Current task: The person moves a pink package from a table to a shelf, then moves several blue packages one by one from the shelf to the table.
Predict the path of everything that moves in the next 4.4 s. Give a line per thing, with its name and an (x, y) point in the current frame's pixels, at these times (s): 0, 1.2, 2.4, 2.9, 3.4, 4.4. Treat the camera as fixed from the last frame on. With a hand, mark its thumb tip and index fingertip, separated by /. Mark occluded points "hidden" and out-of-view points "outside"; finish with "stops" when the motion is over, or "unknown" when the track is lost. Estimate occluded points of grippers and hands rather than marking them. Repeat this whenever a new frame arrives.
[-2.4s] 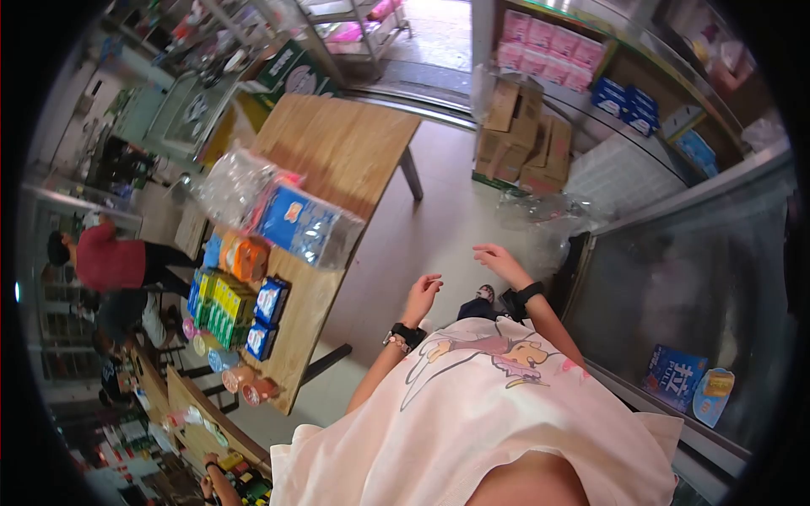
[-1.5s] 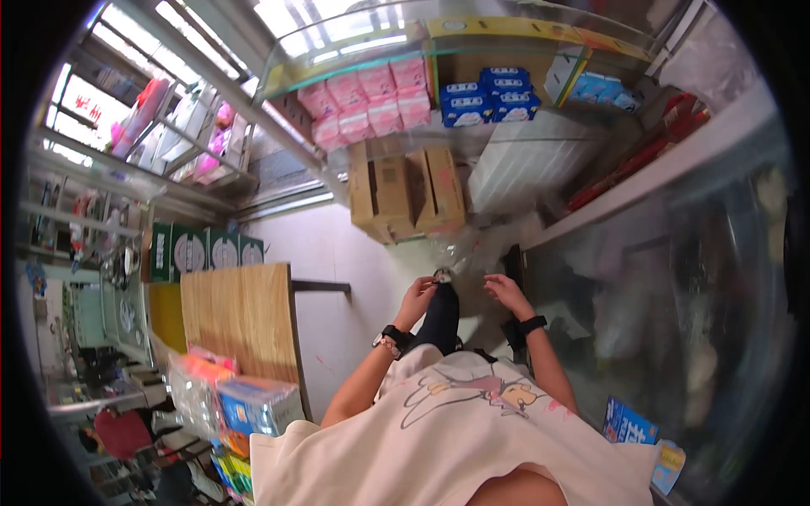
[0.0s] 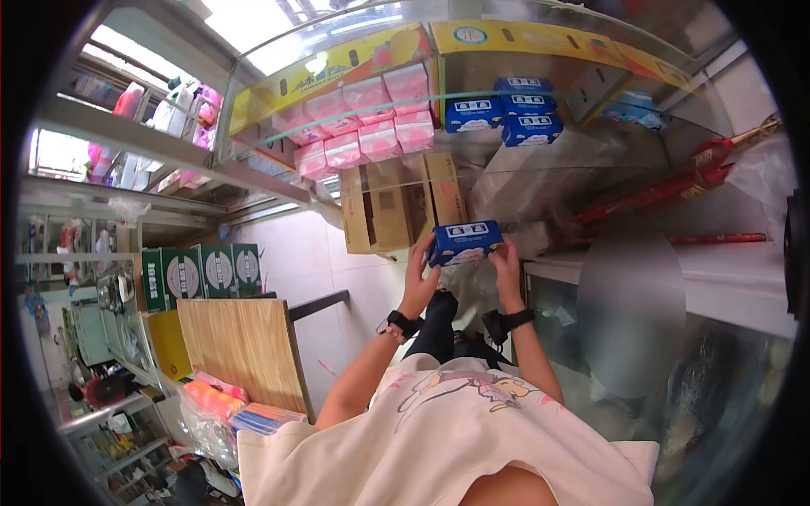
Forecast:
blue sanitary pad package: (464, 243) (373, 434) outside outside (315, 486) (306, 472)
left hand: (437, 270)/(433, 237) (362, 462)/(351, 452) outside outside (319, 501)/(319, 498) (317, 486)/(312, 481)
right hand: (492, 253)/(500, 235) (379, 418)/(373, 412) (347, 503)/(346, 500) (338, 503)/(338, 500) (305, 475)/(305, 472) (298, 464)/(298, 457)

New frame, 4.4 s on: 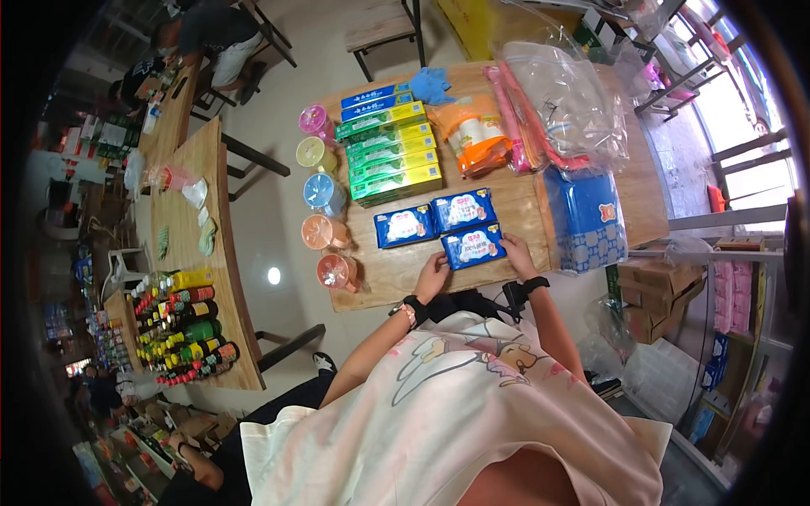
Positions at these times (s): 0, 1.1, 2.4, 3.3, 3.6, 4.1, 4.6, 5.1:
blue sanitary pad package: (719, 346) (719, 346) (719, 346) (719, 346) (719, 346) (719, 346) (716, 347) (683, 352)
left hand: (446, 266)/(445, 254) (457, 330)/(459, 331) (561, 340)/(557, 337) (658, 316)/(655, 316) (687, 333)/(683, 332) (718, 348)/(717, 343) (718, 348)/(721, 339) (691, 353)/(689, 342)
right hand: (501, 239)/(499, 234) (529, 383)/(526, 379) (604, 424)/(601, 420) (659, 385)/(654, 382) (677, 374)/(675, 371) (719, 356)/(725, 355) (718, 352)/(724, 349) (687, 360)/(693, 357)

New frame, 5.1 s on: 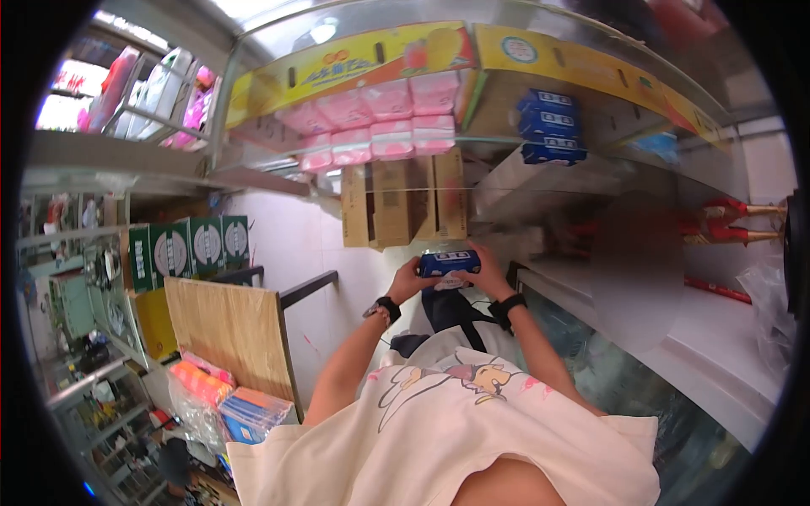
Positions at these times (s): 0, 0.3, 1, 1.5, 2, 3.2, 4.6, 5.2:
blue sanitary pad package: (448, 266) (402, 315) (352, 430) (353, 459) (331, 469) (301, 476) stops
left hand: (438, 280)/(428, 264) (390, 332)/(385, 320) (349, 455)/(346, 447) (352, 477)/(352, 473) (333, 481)/(333, 478) (300, 486)/(299, 481) (322, 481)/(324, 477) (353, 463)/(353, 460)
right hand: (457, 276)/(464, 250) (416, 303)/(418, 300) (345, 426)/(346, 420) (346, 462)/(345, 451) (322, 473)/(320, 462) (299, 484)/(297, 470) (379, 449)/(382, 442) (452, 450)/(454, 444)

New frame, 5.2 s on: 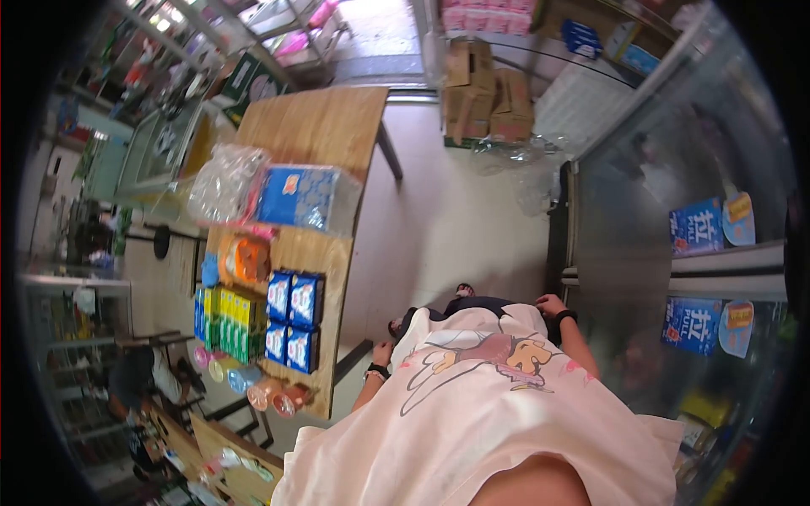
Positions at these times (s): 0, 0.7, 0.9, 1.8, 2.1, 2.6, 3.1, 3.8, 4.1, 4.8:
blue sanitary pad package: (585, 48) (585, 48) (585, 48) (585, 48) (585, 48) (585, 48) (585, 48) (567, 47) (536, 42) (491, 65)
left hand: (391, 340)/(390, 341) (412, 283)/(410, 285) (408, 254)/(404, 258) (425, 179)/(423, 184) (427, 166)/(424, 172) (519, 79)/(520, 84) (577, 46)/(570, 41) (556, 39)/(549, 25) (525, 43)/(513, 27) (491, 72)/(459, 57)
right hand: (535, 307)/(535, 303) (541, 295)/(542, 296) (542, 269)/(543, 271) (544, 235)/(543, 240) (547, 207)/(545, 213) (567, 91)/(567, 93) (600, 52)/(611, 54) (580, 59)/(587, 52) (557, 48)/(561, 38) (522, 55)/(513, 49)

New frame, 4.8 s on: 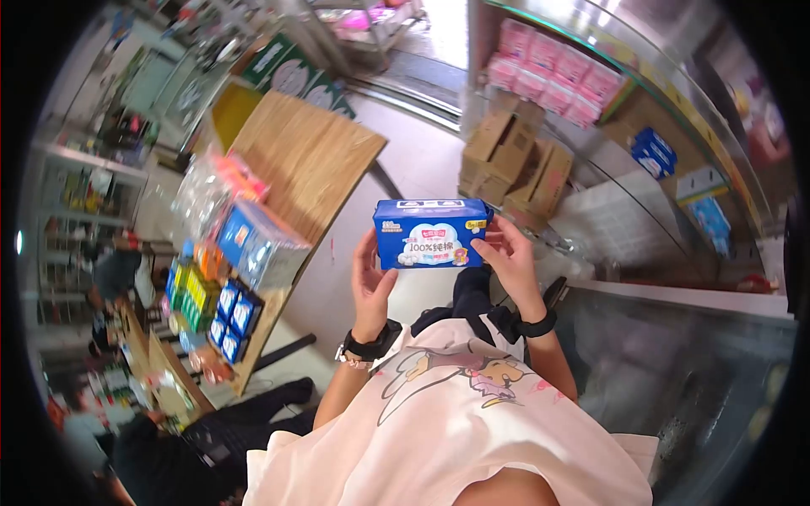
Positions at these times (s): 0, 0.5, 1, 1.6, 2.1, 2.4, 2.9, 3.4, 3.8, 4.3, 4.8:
blue sanitary pad package: (430, 234) (313, 331) (277, 338) (227, 321) (212, 320) (211, 304) (220, 299) stops
left hand: (397, 270)/(371, 231) (298, 369)/(280, 349) (273, 375)/(257, 364) (226, 344)/(218, 340) (209, 340)/(204, 336) (204, 323)/(202, 317) (210, 318)/(209, 310) (207, 324)/(207, 320) (254, 322)/(261, 317) (336, 331)/(342, 320) (354, 317)/(360, 307)
right hand: (474, 246)/(481, 216) (340, 317)/(336, 296) (286, 313)/(281, 302) (231, 311)/(227, 291) (214, 307)/(212, 294) (217, 296)/(217, 284) (229, 290)/(228, 280) (229, 297)/(226, 290) (321, 322)/(319, 313) (448, 368)/(453, 366) (457, 374)/(459, 374)

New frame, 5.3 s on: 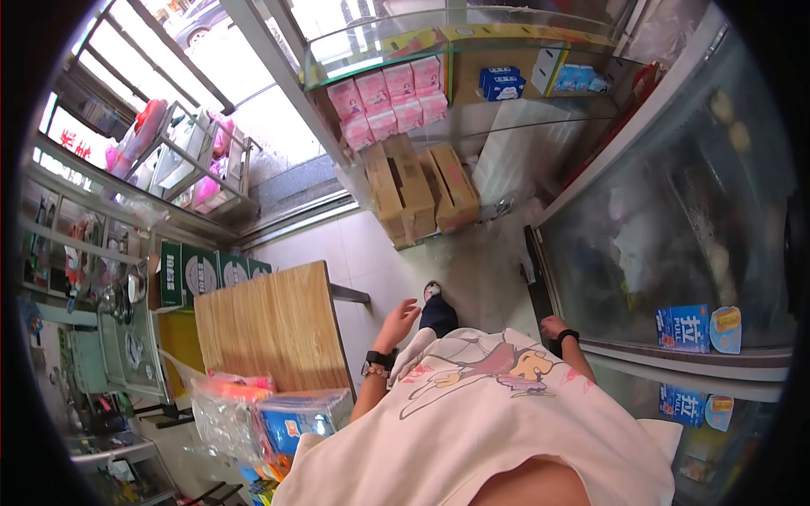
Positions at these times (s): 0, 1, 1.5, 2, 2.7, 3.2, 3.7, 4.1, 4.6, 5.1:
blue sanitary pad package: (502, 89) (502, 89) (502, 89) (503, 83) (493, 146) (440, 193) (419, 358) (434, 440) (443, 475) (390, 500)
left hand: (418, 310)/(415, 301) (443, 228)/(442, 224) (490, 126)/(488, 122) (495, 93)/(483, 85) (480, 143)/(470, 130) (425, 213)/(409, 206) (422, 389)/(399, 388) (450, 463)/(432, 466) (463, 488)/(452, 492) outside
right hand: (539, 322)/(538, 322) (500, 254)/(504, 252) (518, 142)/(518, 139) (519, 97)/(523, 85) (516, 158)/(514, 154) (463, 177)/(456, 174) (433, 328)/(423, 320) (435, 414)/(421, 409) (434, 460)/(422, 457) (380, 487)/(372, 483)

